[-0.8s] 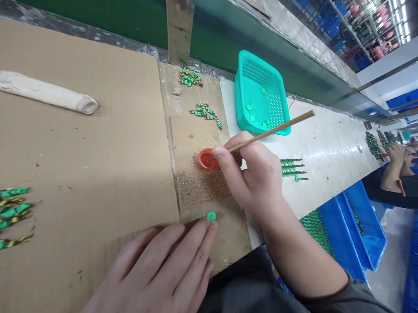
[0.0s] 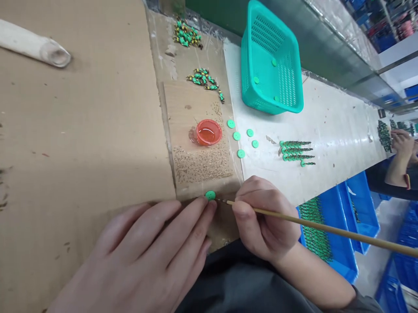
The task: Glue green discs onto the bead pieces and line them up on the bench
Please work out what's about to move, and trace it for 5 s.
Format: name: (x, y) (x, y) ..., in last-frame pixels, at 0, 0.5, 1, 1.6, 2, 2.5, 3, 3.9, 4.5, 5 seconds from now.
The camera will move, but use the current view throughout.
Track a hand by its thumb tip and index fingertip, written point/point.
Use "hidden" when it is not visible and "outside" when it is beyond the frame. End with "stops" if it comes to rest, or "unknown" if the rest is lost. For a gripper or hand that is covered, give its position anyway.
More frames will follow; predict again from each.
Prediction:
wooden glue applicator stick: (320, 226) (313, 228) (310, 223) (309, 219) (306, 262) (312, 212) (310, 204) (280, 199) (285, 227) (303, 185)
green and gold bead piece: hidden hidden hidden hidden hidden hidden hidden hidden (153, 294) (213, 204)
left hand: (189, 259)/(216, 232) (185, 267)/(211, 231) (189, 261)/(212, 227) (184, 267)/(210, 230) (189, 258)/(213, 226) (208, 240)/(217, 209) (209, 239)/(215, 226) unknown
right hand: (235, 207)/(233, 221) (223, 207)/(226, 220) (228, 204)/(229, 218) (224, 204)/(226, 216) (234, 217)/(231, 224) (270, 203)/(268, 211) (276, 212)/(265, 205) (267, 204)/(258, 197) (285, 212)/(273, 194) (286, 195)/(309, 196)

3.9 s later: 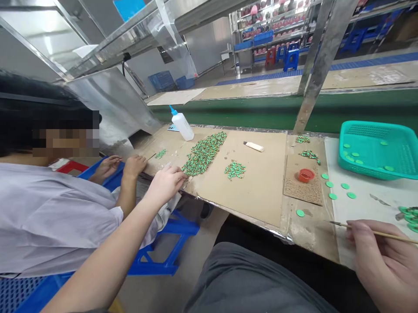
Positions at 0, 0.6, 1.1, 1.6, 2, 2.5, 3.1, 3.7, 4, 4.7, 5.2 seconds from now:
wooden glue applicator stick: (379, 233) (358, 226) (374, 200) (363, 203) (355, 204) (348, 204) (335, 197) (357, 206) (365, 204) (339, 192) (347, 192)
green disc: (300, 212) (300, 212) (300, 212) (300, 207) (302, 207) (303, 208) (307, 208) (311, 209) stops
green and gold bead piece: hidden (288, 198) (316, 201) (319, 202) (320, 205) (318, 207) stops
left hand: (189, 180)/(187, 171) (275, 196)/(273, 199) (299, 199)/(301, 203) (301, 204)/(307, 207) (301, 205)/(310, 208) (305, 205)/(307, 207) (304, 205)/(306, 208) (306, 208)/(310, 203) (307, 207)/(304, 207) (304, 208)/(300, 208) (302, 206)/(302, 208)
right hand: (352, 222)/(353, 229) (363, 221)/(342, 196) (362, 207)/(372, 201) (356, 209)/(350, 211) (330, 206)/(330, 217) (318, 204)/(318, 212) (316, 202)/(314, 208) (328, 209)/(333, 224) (326, 207)/(324, 221) (312, 204)/(305, 205) (319, 202)/(323, 214)

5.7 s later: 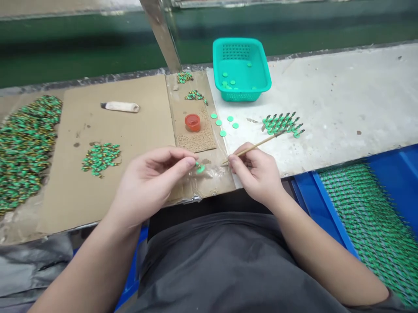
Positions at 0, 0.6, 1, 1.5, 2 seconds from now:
wooden glue applicator stick: (256, 145) (267, 160) (306, 191) (325, 193) (342, 177)
green disc: (201, 170) (219, 176) (302, 137) (315, 132) (328, 127)
green and gold bead piece: (197, 164) (219, 166) (273, 146) (311, 132) (335, 123)
left hand: (197, 157)/(195, 163) (214, 157)/(202, 174) (293, 127)/(285, 134) (297, 120)/(290, 126) (240, 61)/(228, 71)
right hand: (229, 157)/(232, 165) (235, 170)/(233, 180) (283, 192)/(276, 199) (307, 191)/(296, 198) (322, 193)/(331, 172)

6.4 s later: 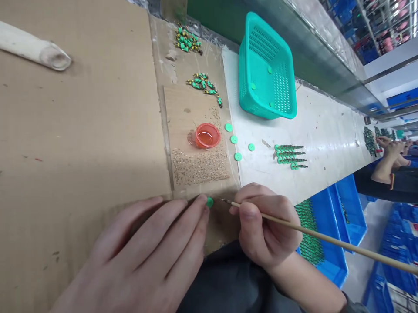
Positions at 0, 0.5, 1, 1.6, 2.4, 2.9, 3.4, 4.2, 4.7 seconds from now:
wooden glue applicator stick: (320, 237) (318, 221) (310, 245) (297, 247) (283, 254) (277, 185) (271, 120) (309, 227) (298, 233)
green disc: (209, 202) (199, 210) (193, 213) (208, 202) (208, 202) (207, 203) (208, 202) stops
left hand: (191, 252)/(209, 227) (185, 251)/(195, 227) (178, 246)/(194, 232) (185, 260)/(208, 235) (185, 259)/(206, 236) (189, 253)/(209, 229) unknown
right hand: (241, 208)/(241, 217) (247, 200)/(250, 220) (226, 218)/(232, 236) (222, 217)/(227, 233) (216, 221)/(220, 233) unknown

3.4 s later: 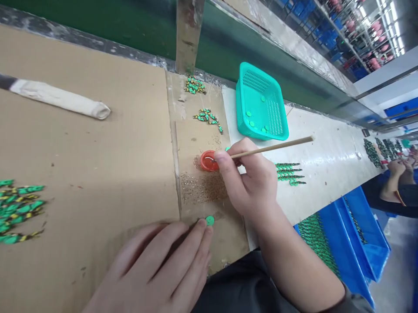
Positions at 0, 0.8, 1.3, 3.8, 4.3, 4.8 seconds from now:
wooden glue applicator stick: (261, 150) (298, 243) (292, 249) hidden hidden outside
right hand: (216, 153)/(224, 173) (234, 225)/(235, 237) (226, 233)/(229, 247) unknown

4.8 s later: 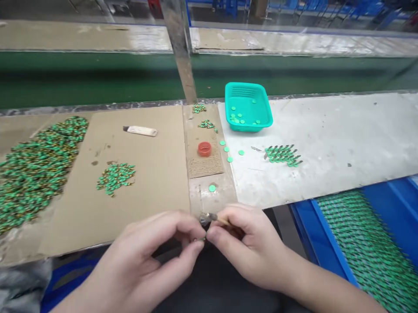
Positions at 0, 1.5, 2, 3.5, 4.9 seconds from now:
wooden glue applicator stick: (221, 223) (251, 168) (239, 163) (239, 163) (265, 195)
green disc: (212, 188) (212, 188) (213, 189) (214, 188) (228, 200)
green and gold bead piece: (203, 238) (213, 187) (214, 188) (214, 187) (230, 191)
left hand: (200, 242)/(194, 241) (210, 189)/(213, 189) (213, 185)/(211, 188) (212, 189)/(212, 189) (240, 185)/(224, 198)
right hand: (200, 236)/(220, 245) (237, 181)/(231, 188) (216, 183)/(217, 193) (217, 183)/(214, 189) (245, 201)/(242, 209)

